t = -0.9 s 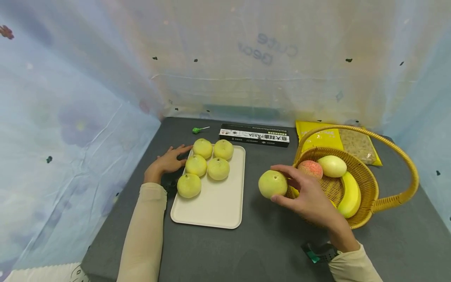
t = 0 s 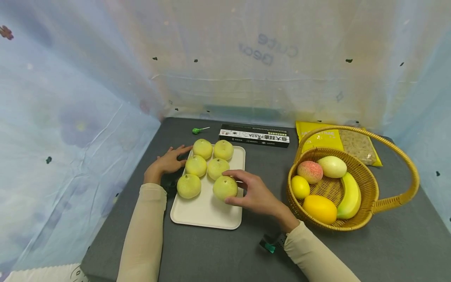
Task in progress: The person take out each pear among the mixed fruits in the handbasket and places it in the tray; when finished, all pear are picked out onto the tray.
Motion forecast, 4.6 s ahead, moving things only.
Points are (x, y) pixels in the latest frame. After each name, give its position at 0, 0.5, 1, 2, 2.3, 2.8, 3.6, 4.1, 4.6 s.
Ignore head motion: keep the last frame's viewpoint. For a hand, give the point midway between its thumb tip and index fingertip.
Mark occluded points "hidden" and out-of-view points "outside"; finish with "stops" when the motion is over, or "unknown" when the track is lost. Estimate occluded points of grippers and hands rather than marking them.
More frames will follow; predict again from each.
yellow-green pear: (225, 188) (214, 193) (213, 191) stops
pale yellow-green pear: (333, 166) (333, 166) (333, 166) (333, 166) (333, 166) (333, 166) (329, 167) (334, 164) (308, 178)
right hand: (220, 189) (210, 192) (209, 191) (291, 166) (315, 156) (323, 158) (325, 167) (329, 164) (302, 177)

